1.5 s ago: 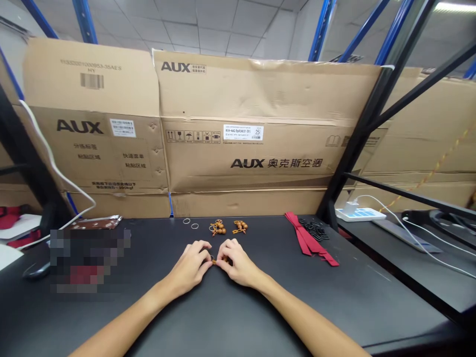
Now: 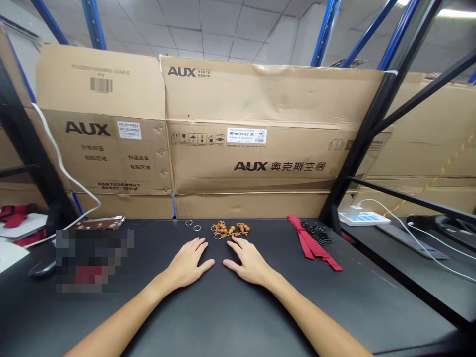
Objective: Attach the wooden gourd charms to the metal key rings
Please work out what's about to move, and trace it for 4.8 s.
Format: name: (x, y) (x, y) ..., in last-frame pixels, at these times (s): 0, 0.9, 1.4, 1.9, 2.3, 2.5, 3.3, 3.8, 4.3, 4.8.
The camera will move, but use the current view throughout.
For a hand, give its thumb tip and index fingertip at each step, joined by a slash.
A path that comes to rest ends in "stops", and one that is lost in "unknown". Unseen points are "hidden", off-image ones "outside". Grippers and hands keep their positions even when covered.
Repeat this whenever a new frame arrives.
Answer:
metal key ring: (197, 227) (197, 227) (197, 227) (212, 252) (215, 260) stops
wooden gourd charm: (245, 229) (245, 229) (245, 229) (252, 238) (237, 250) (230, 260) (227, 261) (225, 267) (224, 268) (226, 257)
left hand: (213, 260)/(209, 244) (210, 257)/(208, 243) (204, 244)/(201, 230) (208, 258)/(214, 257) (211, 260)/(214, 265) (211, 259)/(212, 265) (211, 257)/(212, 264) (214, 253)/(213, 261) (217, 255)/(216, 264) (212, 259)/(212, 266)
right hand: (225, 261)/(227, 242) (224, 262)/(227, 245) (242, 237)/(241, 227) (255, 241)/(252, 239) (240, 252)/(236, 250) (233, 260)/(227, 256) (227, 261)/(226, 262) (223, 260)/(223, 262) (221, 260)/(223, 263) (226, 256)/(229, 253)

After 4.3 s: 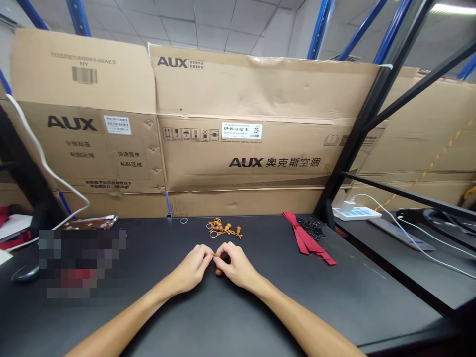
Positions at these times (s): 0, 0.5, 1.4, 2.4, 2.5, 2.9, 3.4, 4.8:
metal key ring: (210, 255) (209, 258) (211, 259) (210, 257) (210, 259) (224, 234) (221, 238) (212, 236)
wooden gourd charm: (219, 267) (221, 256) (223, 258) (225, 255) (224, 255) (235, 233) (231, 233) (226, 232)
left hand: (212, 253)/(211, 262) (207, 258)/(207, 264) (208, 259)/(207, 264) (209, 262)/(206, 264) (210, 264)/(205, 268) (208, 258)/(203, 242) (209, 258)/(204, 242) (210, 255)/(210, 240)
right hand: (217, 258)/(218, 261) (221, 254)/(225, 251) (217, 259)/(216, 257) (221, 258)/(222, 251) (222, 262)/(225, 261) (224, 253)/(227, 242) (213, 259)/(217, 241) (219, 266)/(218, 243)

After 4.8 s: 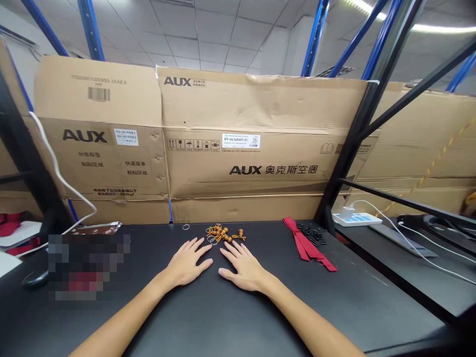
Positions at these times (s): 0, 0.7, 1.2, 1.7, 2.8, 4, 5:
metal key ring: (186, 227) (190, 230) (201, 261) (205, 263) (213, 269) stops
wooden gourd charm: (241, 234) (244, 240) (239, 261) (229, 265) (220, 262) (218, 267) (216, 269)
left hand: (211, 261)/(211, 246) (201, 245)/(198, 236) (202, 265)/(209, 257) (199, 262)/(205, 269) (207, 269)/(212, 274) (210, 265)/(211, 273) (212, 268)/(212, 273)
right hand: (220, 271)/(220, 249) (245, 244)/(241, 242) (227, 265)/(226, 254) (233, 266)/(230, 267) (222, 262)/(221, 265) (222, 264)/(222, 271) (219, 269)/(219, 273)

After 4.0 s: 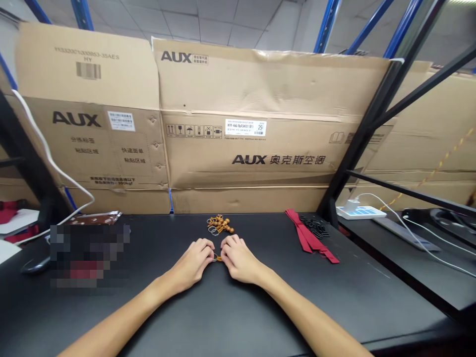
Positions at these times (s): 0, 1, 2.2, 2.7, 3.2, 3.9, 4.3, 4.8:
metal key ring: (215, 258) (215, 258) (210, 265) (210, 263) (207, 260) (209, 270) (208, 263) (211, 268)
right hand: (224, 255)/(223, 261) (220, 260)/(220, 264) (218, 255)/(217, 257) (222, 255)/(220, 259) (220, 263)/(218, 258) (215, 262)/(213, 263) stops

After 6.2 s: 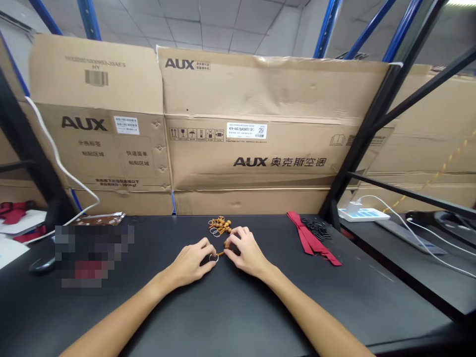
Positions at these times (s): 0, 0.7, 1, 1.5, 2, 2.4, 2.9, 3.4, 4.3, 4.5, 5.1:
metal key ring: (213, 258) (215, 238) (215, 238) (215, 238) (215, 238) (215, 238) (215, 238) (217, 245) (217, 249) (216, 250) (216, 256)
wooden gourd charm: (226, 246) (229, 234) (229, 234) (229, 234) (229, 234) (229, 234) (229, 234) (226, 241) (225, 245) (223, 248) (222, 249)
left hand: (214, 262)/(215, 259) (211, 255)/(206, 236) (212, 254)/(207, 235) (215, 250)/(206, 230) unknown
right hand: (227, 252)/(227, 249) (228, 256)/(231, 239) (227, 256)/(230, 238) (227, 256)/(230, 239) (228, 255)/(230, 239) (229, 255)/(230, 239) (229, 255)/(230, 239) (225, 249)/(220, 242) (222, 254)/(222, 253) stops

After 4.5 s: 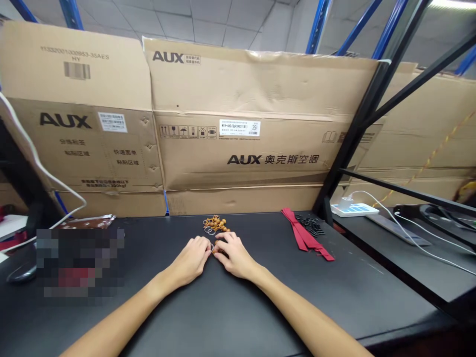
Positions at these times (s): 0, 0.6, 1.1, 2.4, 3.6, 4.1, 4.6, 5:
metal key ring: (210, 232) (210, 232) (210, 232) (210, 232) (211, 251) (212, 254) stops
wooden gourd charm: (225, 229) (225, 229) (225, 229) (225, 229) (219, 238) (221, 247) stops
metal key ring: (210, 250) (210, 257) (208, 258) (204, 253) (188, 242) stops
wooden gourd charm: (217, 248) (217, 249) (217, 250) (213, 252) (238, 235) (243, 233) stops
right hand: (215, 254)/(215, 254) (216, 253)/(215, 254) (217, 254)/(215, 255) (215, 256)/(212, 257) (231, 240)/(232, 239) (220, 252)/(218, 253) stops

